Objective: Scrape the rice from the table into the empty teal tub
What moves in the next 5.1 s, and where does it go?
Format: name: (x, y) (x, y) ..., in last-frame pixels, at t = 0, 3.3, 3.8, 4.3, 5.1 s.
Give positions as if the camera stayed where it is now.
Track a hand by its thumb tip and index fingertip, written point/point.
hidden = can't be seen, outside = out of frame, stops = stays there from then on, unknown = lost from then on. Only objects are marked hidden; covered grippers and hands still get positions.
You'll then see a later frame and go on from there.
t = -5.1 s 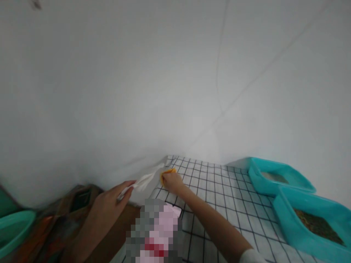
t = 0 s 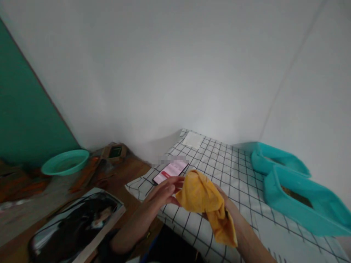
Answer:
white paper tissue: (193, 140) hidden hidden (232, 175) (213, 159)

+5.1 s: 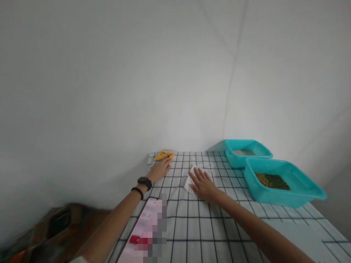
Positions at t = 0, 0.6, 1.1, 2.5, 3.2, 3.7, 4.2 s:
smartphone with pink screen: (145, 230) (145, 230) (145, 230) (145, 230) (144, 229) (108, 262) (116, 247)
white paper tissue: (194, 180) (189, 161) (213, 165) (236, 235) (210, 253) (190, 235) outside
left hand: (173, 167)/(174, 161) (169, 167)/(170, 160) (169, 166)/(170, 159) (169, 169)/(171, 160) outside/(130, 227) outside/(73, 259) outside/(78, 257)
right hand: (190, 186)/(189, 174) (185, 164)/(186, 156) (212, 167)/(217, 160) (231, 252)/(227, 220) outside/(197, 243) (181, 250)/(181, 218) outside/(141, 258)

